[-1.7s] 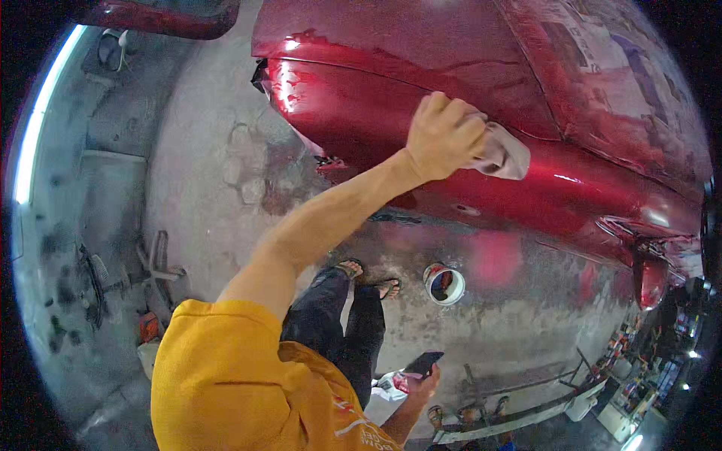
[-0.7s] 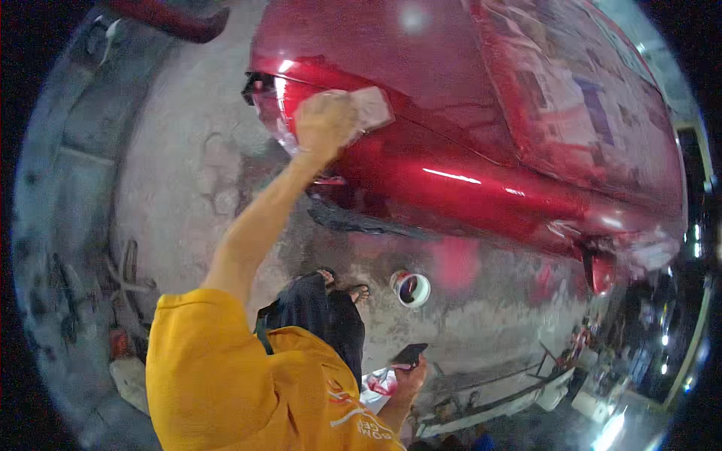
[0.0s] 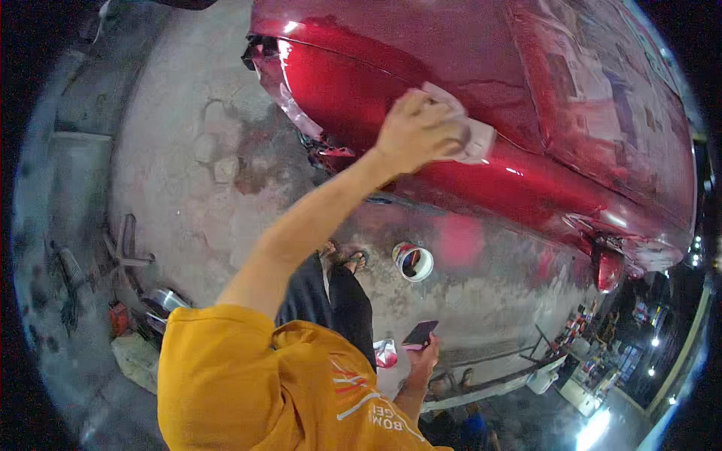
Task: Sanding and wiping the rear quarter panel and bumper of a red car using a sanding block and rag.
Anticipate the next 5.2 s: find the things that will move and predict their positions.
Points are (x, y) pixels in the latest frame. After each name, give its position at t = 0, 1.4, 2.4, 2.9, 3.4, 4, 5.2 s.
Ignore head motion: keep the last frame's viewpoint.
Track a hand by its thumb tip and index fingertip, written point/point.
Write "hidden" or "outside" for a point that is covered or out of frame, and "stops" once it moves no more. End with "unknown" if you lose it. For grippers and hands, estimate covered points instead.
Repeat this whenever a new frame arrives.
pale pink rag: (460, 130) (456, 149) (531, 191) (402, 118) (396, 96) (519, 157) (511, 199)
pink sanding block with dark sandpaper: (420, 334) (409, 303) (428, 151) (421, 156) (489, 188) (509, 185) (475, 204)
left hand: (445, 143)/(448, 127) (447, 151)/(460, 145) (528, 186)/(537, 184) (398, 111)/(405, 102) (396, 89)/(386, 84) (525, 152)/(527, 139) (516, 194)/(518, 187)
right hand: (431, 333)/(426, 330) (417, 300)/(412, 300) (410, 170)/(425, 159) (424, 167)/(444, 163) (470, 188)/(485, 195) (490, 175)/(509, 188) (467, 194)/(476, 205)

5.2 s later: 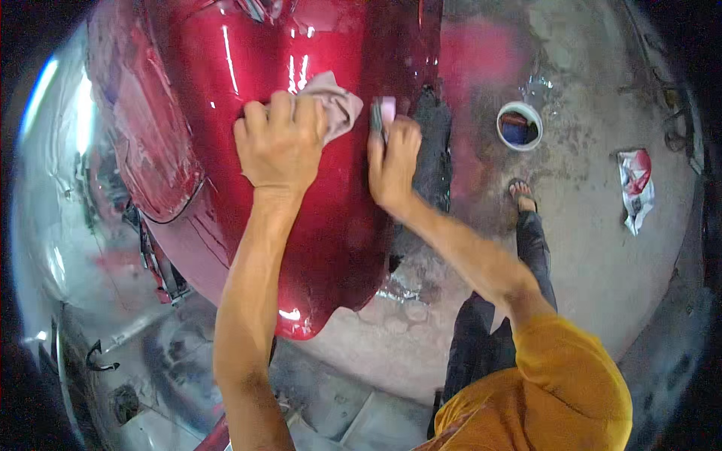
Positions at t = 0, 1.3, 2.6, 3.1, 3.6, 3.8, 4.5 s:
pale pink rag: (328, 107) (351, 205) (324, 285) (303, 295) (301, 266) (286, 257) (296, 142)
pink sanding block with dark sandpaper: (384, 118) (375, 228) (362, 243) (361, 291) (395, 229) (353, 221) (380, 139)
left hand: (316, 105)/(300, 115) (344, 207)/(332, 214) (313, 287)/(308, 294) (290, 300)/(287, 306) (286, 274)/(282, 282) (272, 265)/(270, 274) (280, 148)/(262, 154)
right hand: (371, 137)/(385, 117) (366, 244)/(378, 224) (353, 264)/(364, 249) (360, 294)/(362, 280) (381, 250)/(387, 234) (348, 240)/(354, 221) (366, 163)/(382, 141)

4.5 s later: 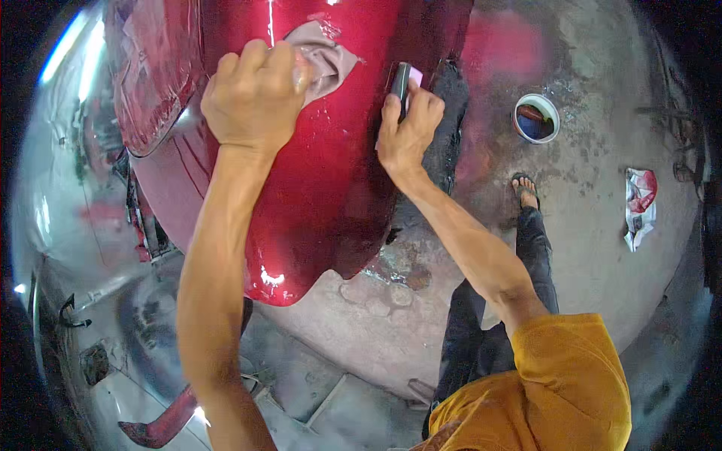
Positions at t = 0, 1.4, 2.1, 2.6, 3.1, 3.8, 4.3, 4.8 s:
pale pink rag: (317, 63) (278, 18) (274, 79) (277, 211) (264, 211) (281, 26) (275, 27) (276, 31)
pink sanding block with dark sandpaper: (404, 88) (348, 21) (329, 122) (327, 192) (361, 112) (321, 77) (315, 108) (370, 129)
left hand: (297, 68)/(276, 70) (267, 19)/(259, 15) (264, 63)/(249, 79) (264, 217)/(255, 217) (257, 215)/(259, 232) (276, 28)/(259, 37) (264, 20)/(264, 10) (265, 20)/(262, 23)
right hand: (384, 110)/(406, 90) (338, 53)/(349, 21) (334, 142)/(329, 116) (330, 208)/(330, 199) (353, 152)/(359, 122) (319, 109)/(316, 71) (326, 132)/(316, 100) (362, 138)/(378, 104)

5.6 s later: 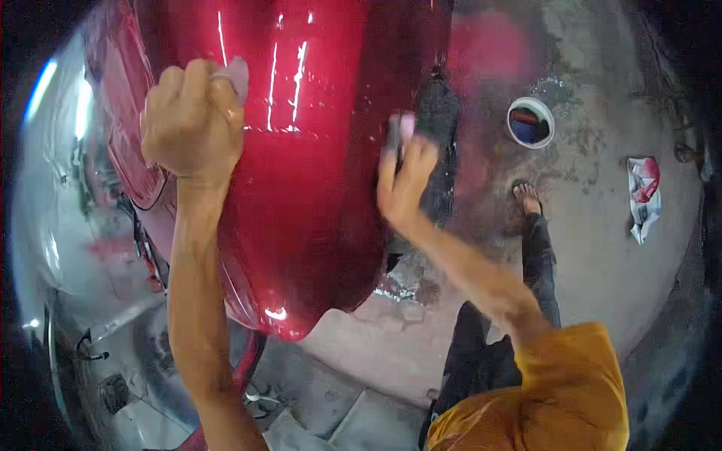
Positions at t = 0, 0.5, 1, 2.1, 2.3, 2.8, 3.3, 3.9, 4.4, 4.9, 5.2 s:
pale pink rag: (233, 79) (258, 143) (250, 168) (297, 305) (300, 303) (297, 277) (269, 58) outside outside outside outside
pink sanding block with dark sandpaper: (400, 134) (311, 155) (308, 221) (377, 178) (345, 278) (371, 246) (389, 83) (419, 33) (411, 78) (391, 65) (436, 43)
left hand: (216, 72)/(215, 80) (245, 143)/(243, 138) (228, 175)/(232, 164) (290, 311)/(286, 298) (294, 308)/(289, 294) (280, 287)/(280, 273) (263, 51)/(258, 51) outside outside outside outside
right hand: (390, 149)/(402, 131) (324, 172)/(317, 138) (311, 226)/(295, 206) (363, 223)/(369, 199) (357, 269)/(357, 248) (368, 262)/(363, 245) (374, 115)/(390, 83) (396, 47)/(413, 25) (401, 75)/(413, 53) (391, 69)/(406, 48) (427, 35)/(426, 36)

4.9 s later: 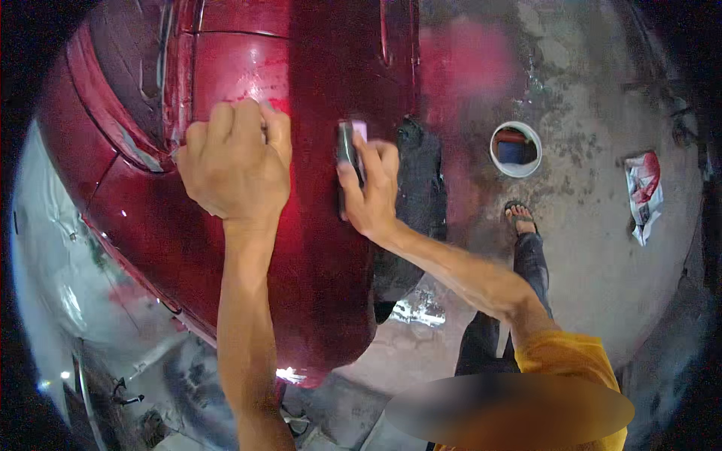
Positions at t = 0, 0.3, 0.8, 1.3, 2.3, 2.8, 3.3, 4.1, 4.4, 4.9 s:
pale pink rag: (264, 124) (283, 93) (292, 157) (304, 253) (324, 348) (307, 362) (304, 357) (300, 347) (299, 343) (293, 359)
pink sanding block with dark sandpaper: (352, 147) (403, 95) (357, 103) (355, 207) (354, 334) (355, 316) (367, 239) (370, 278) (366, 333) (359, 271)
left hand: (267, 99)/(257, 120) (277, 82)/(266, 104) (300, 166)/(274, 157) (311, 271)/(299, 287) (324, 345)/(318, 344) (306, 362)/(296, 357) (305, 356)/(294, 353) (277, 285)/(265, 292) (298, 337)/(291, 341) (293, 357)/(283, 354)
right hand: (353, 152)/(366, 121) (390, 90)/(392, 87) (342, 136)/(355, 109) (344, 231)/(357, 208) (358, 345)/(350, 342) (355, 325)/(349, 319) (361, 254)/(369, 240) (368, 301)/(372, 286) (367, 337)/(365, 327) (356, 291)/(359, 278)

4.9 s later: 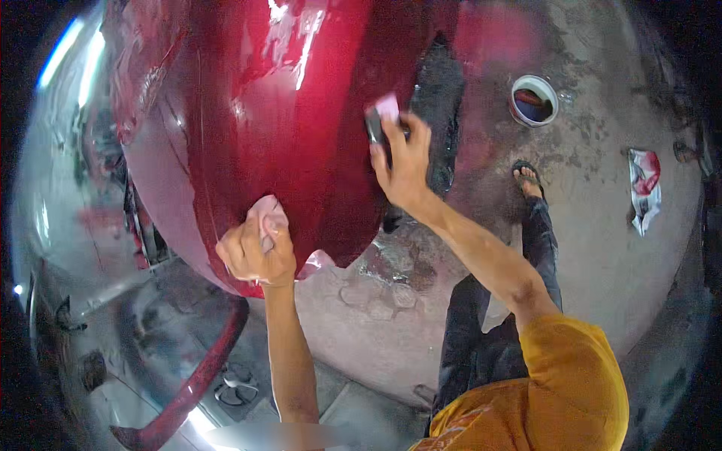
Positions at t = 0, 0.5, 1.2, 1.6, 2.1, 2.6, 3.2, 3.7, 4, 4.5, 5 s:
pale pink rag: (267, 218) (298, 36) outside outside outside outside outside (288, 53) (269, 146) (276, 141) (284, 173)
pink sanding block with dark sandpaper: (382, 118) (408, 7) outside outside outside outside outside (314, 25) (294, 86) (334, 102) (348, 126)
left hand: (269, 213)/(255, 207) (308, 31)/(292, 28) outside outside outside outside outside (292, 64)/(272, 73) (277, 159)/(264, 174) (287, 156)/(271, 168) (292, 185)/(276, 195)
right hand: (370, 152)/(382, 123) (389, 33)/(408, 12) outside outside outside outside outside (320, 42)/(313, 7) (303, 112)/(293, 86) (343, 127)/(331, 93) (357, 143)/(351, 112)

